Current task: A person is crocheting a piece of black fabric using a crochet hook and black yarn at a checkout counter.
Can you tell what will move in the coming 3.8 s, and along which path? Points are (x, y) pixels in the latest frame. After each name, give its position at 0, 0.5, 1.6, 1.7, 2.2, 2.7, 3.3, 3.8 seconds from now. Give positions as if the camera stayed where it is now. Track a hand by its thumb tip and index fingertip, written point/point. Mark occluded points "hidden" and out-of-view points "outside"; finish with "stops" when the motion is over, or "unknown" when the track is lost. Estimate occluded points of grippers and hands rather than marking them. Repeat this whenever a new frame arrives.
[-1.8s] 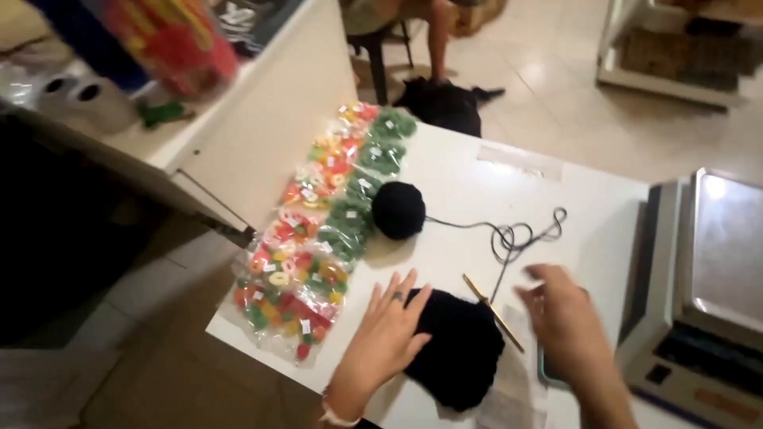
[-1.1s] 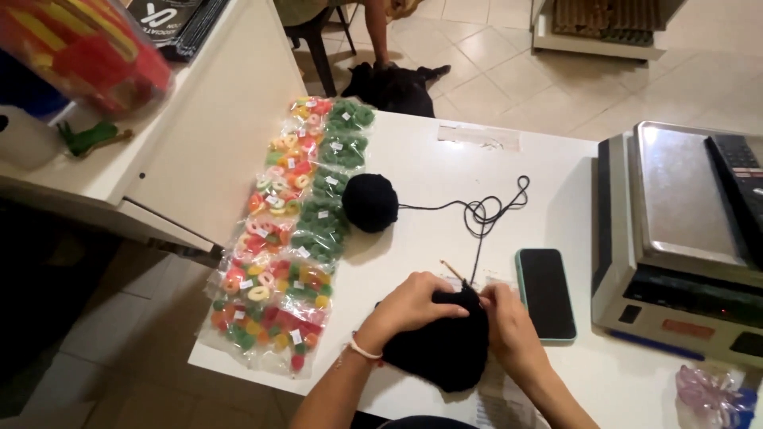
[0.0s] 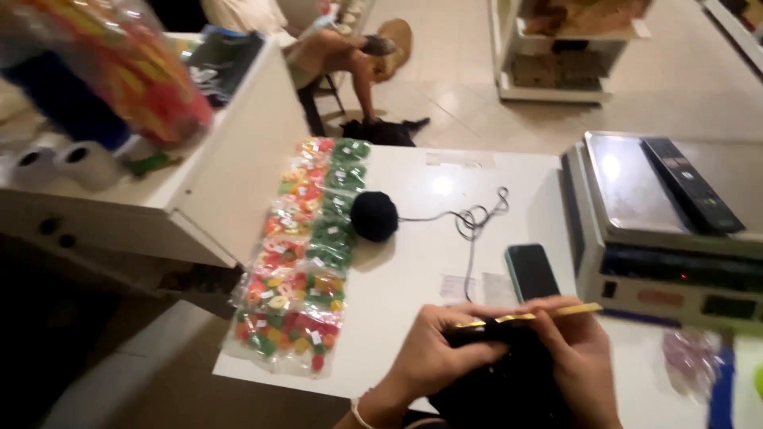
black crocheted fabric: (501, 381) (499, 362) (518, 335) (519, 335) (520, 338) (487, 306) (469, 283) (480, 263)
gold crochet hook: (525, 316) (504, 305) (523, 289) (523, 289) (531, 286) (520, 272) (495, 239) (493, 215)
left hand: (504, 349)/(509, 337) (501, 324)/(490, 318) (504, 345)/(473, 308) (505, 332)/(487, 315) (495, 310)/(500, 297) (478, 275)/(478, 267) (453, 243)/(458, 241) (451, 238)/(458, 236)
right hand: (535, 314)/(538, 312) (524, 303)/(507, 307) (521, 288)/(525, 289) (521, 289)/(522, 289) (530, 284)/(530, 288) (523, 274)/(533, 264) (479, 257)/(488, 252) (482, 222)/(464, 229)

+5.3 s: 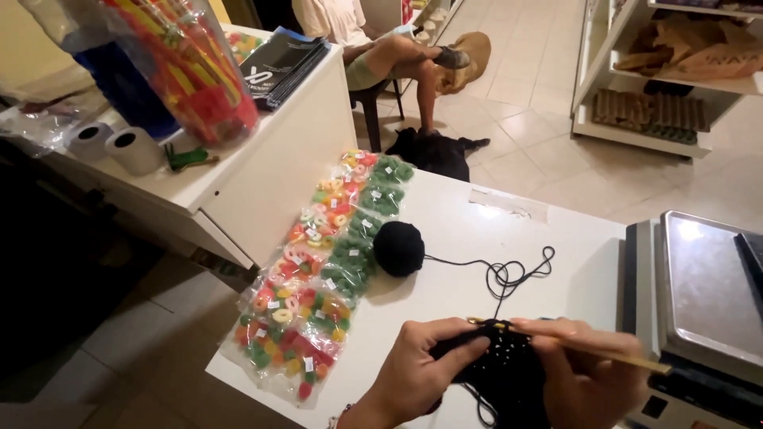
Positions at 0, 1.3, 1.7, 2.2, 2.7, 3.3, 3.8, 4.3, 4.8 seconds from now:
black crocheted fabric: (503, 372) (524, 395) (503, 404) (515, 388) (487, 372) (528, 398) (494, 381) (532, 416) (539, 416)
gold crochet hook: (566, 344) (574, 319) (565, 315) (579, 321) (545, 391) (585, 330) (553, 392) (587, 334) (558, 331)
left hand: (487, 342)/(497, 336) (501, 368)/(504, 368) (492, 371)/(493, 371) (496, 358)/(494, 343) (479, 343)/(475, 336) (493, 354)/(500, 353) (493, 346)/(488, 331) (507, 388)/(509, 386) (514, 381)/(503, 393)
right hand: (539, 334)/(544, 326) (575, 315)/(575, 306) (569, 307)/(562, 301) (572, 319)/(575, 316) (505, 370)/(513, 363) (581, 322)/(584, 329) (522, 386)/(538, 381) (590, 333)/(584, 325) (565, 318)/(562, 328)

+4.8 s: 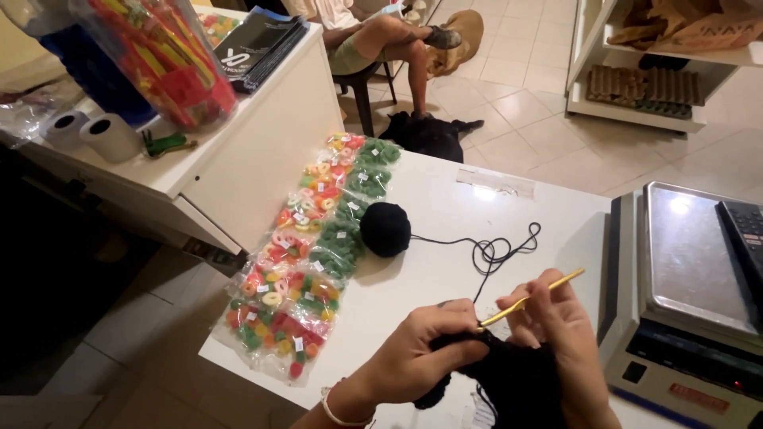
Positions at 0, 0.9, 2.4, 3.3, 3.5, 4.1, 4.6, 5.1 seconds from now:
black crocheted fabric: (510, 379) (408, 381) (474, 370) (464, 388) (475, 384) (484, 386) (469, 392) (493, 385)
gold crochet hook: (531, 299) (433, 314) (469, 310) (495, 364) (505, 344) (496, 323) (498, 371) (503, 308)
left hand: (485, 347)/(475, 359) (383, 346)/(392, 375) (430, 360)/(429, 348) (446, 356)/(429, 346) (442, 356)/(453, 344) (454, 368)/(448, 359) (432, 346)/(430, 331) (458, 369)/(464, 363)
right hand: (536, 286)/(535, 295) (428, 396)/(419, 402) (451, 320)/(454, 316) (454, 362)/(467, 356) (463, 345)/(480, 342) (477, 323)/(501, 326) (452, 365)/(478, 369) (488, 311)/(501, 304)

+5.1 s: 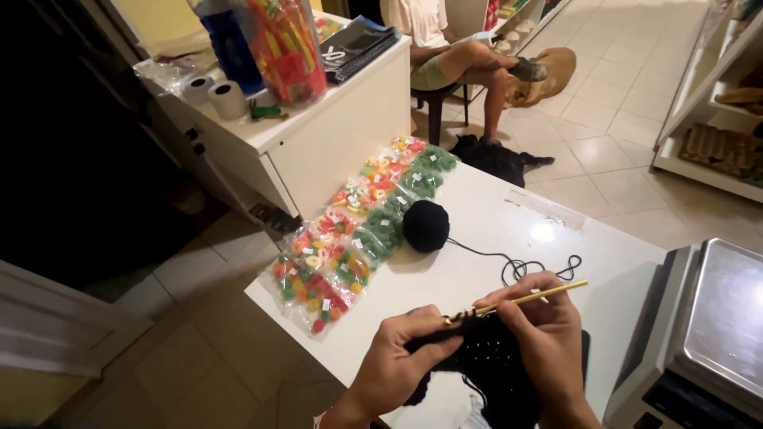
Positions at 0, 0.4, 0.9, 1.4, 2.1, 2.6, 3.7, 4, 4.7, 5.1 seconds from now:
black crocheted fabric: (489, 363) (476, 391) (485, 382) (480, 364) (478, 373) (475, 377) (470, 354) (505, 384) (508, 381) (487, 377)
gold crochet hook: (515, 302) (525, 303) (495, 309) (512, 312) (540, 337) (509, 350) (517, 342) (546, 313) (544, 310) (568, 369)
left hand: (459, 339)/(467, 337) (461, 368)/(470, 364) (467, 355)/(464, 359) (451, 340)/(452, 337) (444, 331)/(451, 326) (458, 344)/(459, 343) (463, 325)/(470, 301) (475, 364)/(478, 361) (475, 350)/(467, 341) (457, 347)/(458, 335)
right hand: (500, 302)/(514, 298) (518, 302)/(520, 297) (485, 304)/(485, 316) (492, 313)/(492, 313) (506, 331)/(531, 326) (481, 343)/(496, 339) (484, 337)/(498, 334) (533, 310)/(553, 291) (535, 307)/(549, 308) (521, 363)/(568, 354)

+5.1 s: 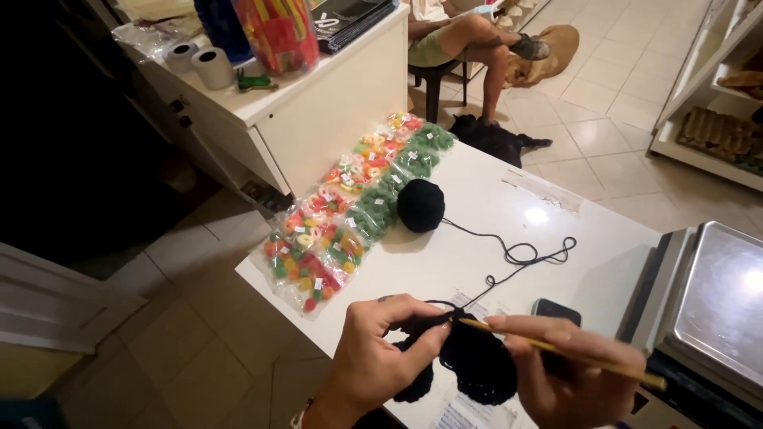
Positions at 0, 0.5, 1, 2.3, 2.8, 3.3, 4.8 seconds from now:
black crocheted fabric: (475, 357) (473, 355) (477, 357) (500, 373) (470, 365) (441, 342) (493, 372)
gold crochet hook: (558, 350) (538, 338) (533, 312) (516, 287) (529, 307) (482, 371) (540, 312)
left hand: (445, 326)/(448, 314) (449, 320)/(448, 329) (452, 302)/(447, 291) (468, 340)/(458, 344) (429, 329)/(438, 324) (432, 320)/(437, 300) (465, 346)/(466, 342)
right hand: (510, 344)/(559, 335) (503, 330)/(533, 326) (511, 308)/(541, 310) (516, 276)/(525, 288) (511, 308)/(544, 296) (446, 345)/(460, 339) (532, 313)/(550, 311)

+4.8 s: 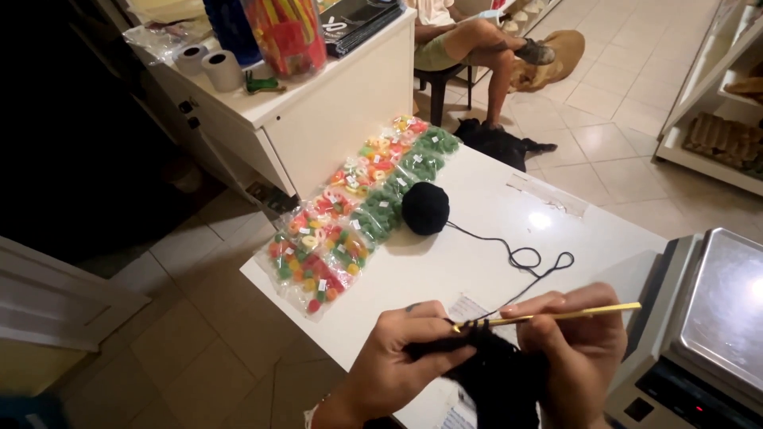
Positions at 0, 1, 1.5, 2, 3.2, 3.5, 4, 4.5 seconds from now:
black crocheted fabric: (498, 375) (481, 372) (467, 359) (494, 353) (478, 358) (490, 365) (482, 372) (498, 395)
gold crochet hook: (546, 316) (527, 309) (535, 320) (515, 284) (550, 312) (525, 308) (529, 363) (553, 313)
left hand: (470, 349)/(472, 345) (451, 324)/(453, 328) (462, 315)/(467, 321) (470, 344)/(458, 303) (449, 317)/(461, 319) (456, 331)/(457, 323) (461, 337)/(472, 316) (465, 370)/(473, 364)
right hand: (538, 317)/(557, 315) (504, 308)/(508, 304) (500, 371)/(470, 296) (490, 285)/(483, 289) (508, 307)/(518, 303) (510, 300)/(527, 312) (484, 346)/(505, 344) (547, 315)/(538, 315)

